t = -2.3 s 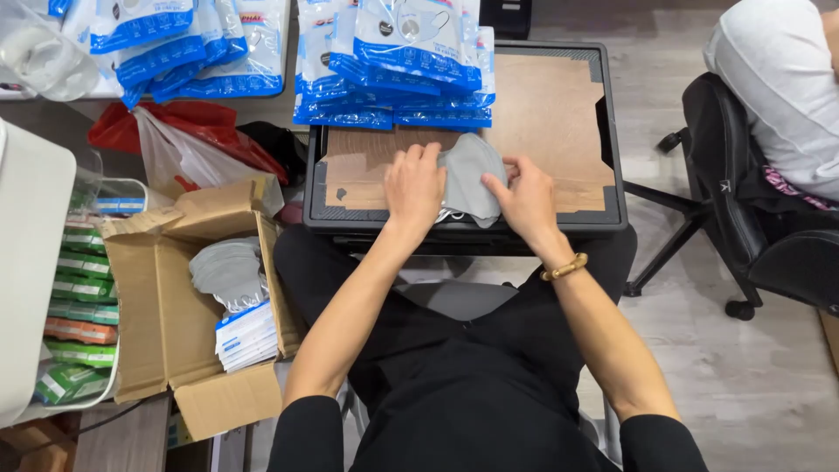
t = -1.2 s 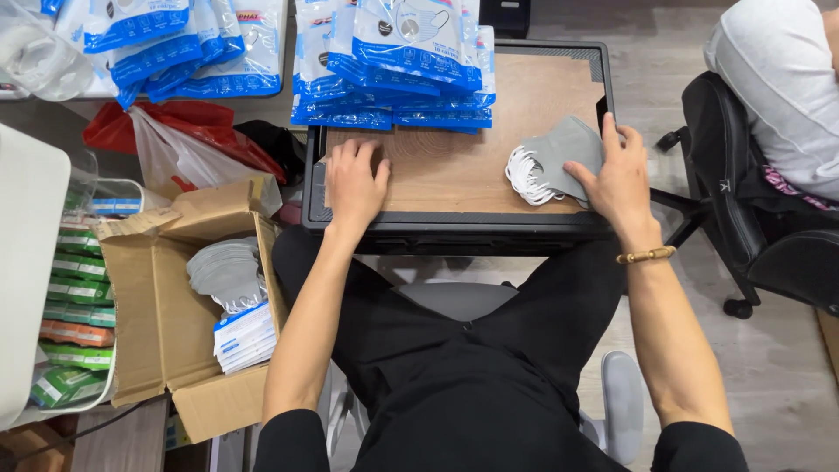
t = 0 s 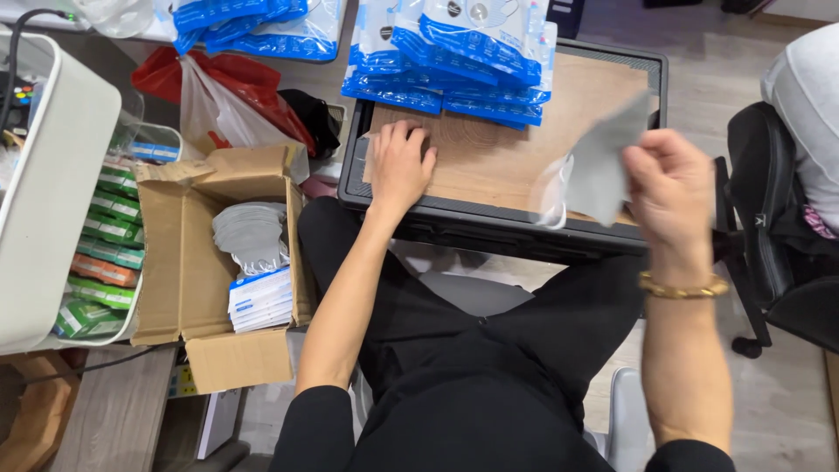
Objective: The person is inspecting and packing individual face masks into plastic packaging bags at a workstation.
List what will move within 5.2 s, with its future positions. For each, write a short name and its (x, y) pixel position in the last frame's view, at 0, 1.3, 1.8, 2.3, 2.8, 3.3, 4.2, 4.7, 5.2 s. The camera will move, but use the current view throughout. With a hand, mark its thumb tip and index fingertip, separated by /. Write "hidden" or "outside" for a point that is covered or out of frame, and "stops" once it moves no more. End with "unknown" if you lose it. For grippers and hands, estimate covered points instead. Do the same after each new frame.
grey face mask: (600, 164) (486, 183) (486, 183) (486, 183) (486, 183) hidden hidden hidden hidden
grey face mask: hidden (635, 167) (617, 164) (618, 163) (633, 147) (492, 173) (484, 183) (490, 180) (490, 180)
left hand: (432, 147)/(426, 138) (454, 181)/(456, 168) (455, 170)/(455, 163) (457, 171)/(457, 163) (458, 175)/(457, 160) (456, 182)/(449, 167) (453, 181)/(464, 154) (466, 184)/(465, 179) (462, 185)/(464, 180)
right hand: (626, 148)/(631, 150) (532, 186)/(540, 168) (630, 165)/(654, 150) (631, 163)/(655, 146) (671, 139)/(667, 135) (520, 161)/(525, 152) (508, 174)/(517, 154) (522, 167)/(525, 160) (635, 163)/(660, 150)

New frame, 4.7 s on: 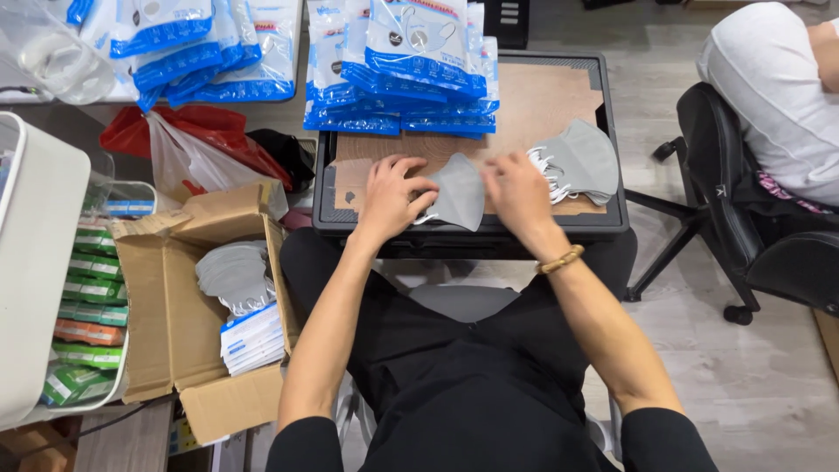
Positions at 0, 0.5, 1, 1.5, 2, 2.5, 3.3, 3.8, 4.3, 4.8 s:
grey face mask: (586, 157) (575, 155) (576, 155) (575, 155) (574, 154) (574, 138) (439, 181) (441, 169) (449, 179) (451, 184)
left hand: (435, 196)/(433, 192) (432, 197)/(433, 192) (432, 198)/(433, 191) (431, 198)/(433, 191) (431, 198)/(433, 192) (426, 185)/(434, 179) (423, 190)/(422, 171) (416, 175)/(413, 143) (425, 187)/(428, 174) (427, 191)/(430, 185)
right hand: (485, 173)/(486, 165) (590, 154)/(611, 139) (602, 154)/(610, 141) (600, 155)/(610, 143) (600, 158)/(609, 149) (611, 124)/(621, 137) (471, 176)/(469, 168) (469, 164)/(469, 157) (476, 174)/(479, 166) (476, 178)/(476, 174)

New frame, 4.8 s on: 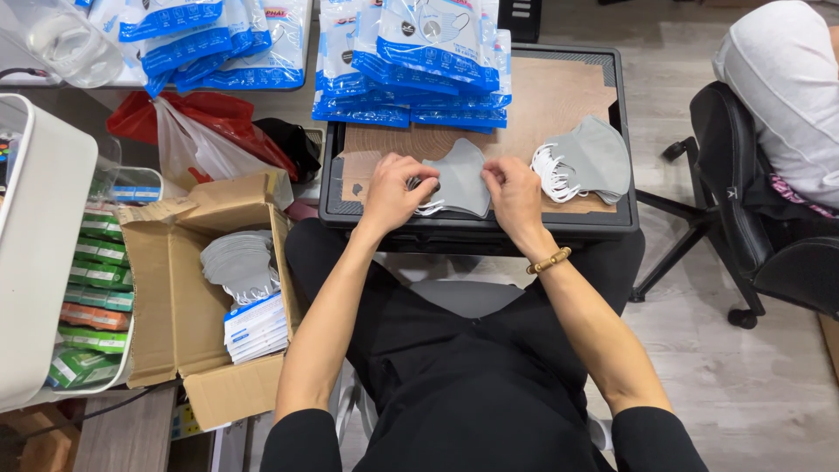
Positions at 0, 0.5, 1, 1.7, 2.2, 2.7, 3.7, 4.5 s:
grey face mask: (595, 155) (595, 155) (595, 155) (595, 155) (595, 155) (589, 153) (596, 150) (459, 174)
left hand: (436, 184)/(439, 179) (437, 185)/(432, 185) (456, 188)/(443, 165) (458, 192)/(460, 185) (455, 193)/(461, 181) (456, 184)/(452, 160) (457, 186)/(454, 168) (446, 177)/(436, 132)
right hand: (485, 173)/(486, 168) (478, 176)/(483, 175) (468, 186)/(489, 166) (475, 194)/(476, 188) (480, 194)/(482, 189) (606, 144)/(632, 130) (618, 135)/(626, 130) (483, 165)/(480, 162)

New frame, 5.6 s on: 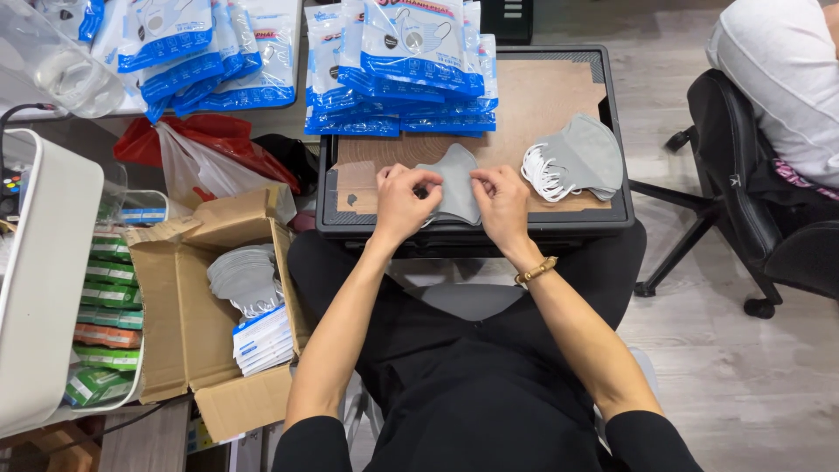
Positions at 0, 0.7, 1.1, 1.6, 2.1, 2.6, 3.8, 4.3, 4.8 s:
grey face mask: (586, 152) (586, 152) (586, 152) (582, 150) (576, 151) (578, 152) (577, 152) (588, 141) (467, 178)
left hand: (441, 191)/(442, 183) (443, 193)/(443, 179) (444, 192)/(446, 181) (446, 192)/(445, 182) (445, 191)/(446, 180) (446, 192)/(446, 180) (446, 192)/(445, 180) (446, 192)/(444, 179) (396, 165)/(424, 146)
right hand: (477, 181)/(473, 174) (472, 191)/(470, 182) (584, 138)/(590, 129) (601, 150)/(617, 134) (599, 149)/(604, 134) (600, 148)/(611, 125) (599, 148)/(608, 136) (615, 121)/(613, 116) (498, 152)/(497, 141)

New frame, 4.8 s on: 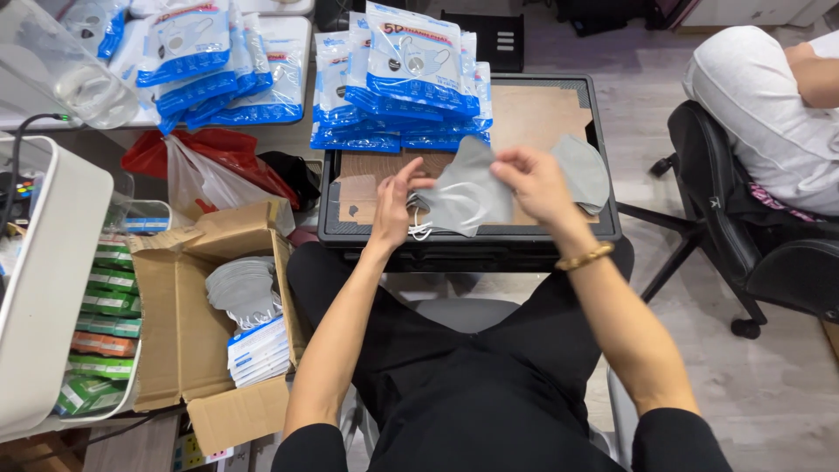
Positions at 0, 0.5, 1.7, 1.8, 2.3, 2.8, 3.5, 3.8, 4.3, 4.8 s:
grey face mask: (583, 170) (583, 170) (567, 168) (566, 167) (564, 168) (564, 168) (565, 169) (574, 159) (535, 149) (457, 185)
left hand: (398, 177)/(424, 161) (438, 194)/(436, 188) (442, 193)/(435, 196) (442, 193)/(435, 196) (442, 195)/(434, 196) (441, 196)/(435, 197) (439, 197)/(434, 197) (440, 196)/(435, 196) (432, 183)/(434, 180) (411, 179)/(426, 159)
right hand: (493, 167)/(493, 158) (470, 191)/(472, 174) (583, 168)/(600, 150) (581, 169)/(601, 153) (582, 169)/(596, 152) (582, 170)/(592, 154) (584, 167)/(596, 160) (594, 148)/(602, 143) (566, 134)/(563, 126) (478, 169)/(478, 159)

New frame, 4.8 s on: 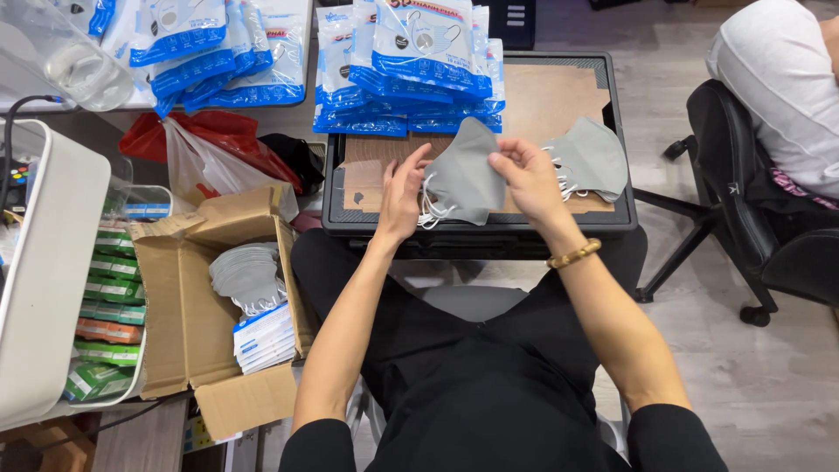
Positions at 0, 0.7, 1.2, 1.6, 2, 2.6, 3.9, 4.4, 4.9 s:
grey face mask: (465, 173) (461, 184) (459, 185) (455, 187) (464, 187) (464, 187) hidden hidden hidden
grey face mask: (594, 156) (594, 156) (594, 156) (594, 156) (594, 156) (583, 152) (462, 185) stops
left hand: (417, 167)/(433, 144) (447, 189)/(446, 181) (447, 189)/(438, 188) (439, 182)/(419, 192) (449, 191)/(443, 190) stops
right hand: (488, 156)/(488, 145) (476, 176)/(478, 165) (472, 187)/(469, 174) (474, 191)/(467, 177) (511, 175)/(507, 163) (593, 160)/(617, 140) (474, 179)/(482, 167) (527, 156)/(533, 144) (592, 157)/(614, 141)

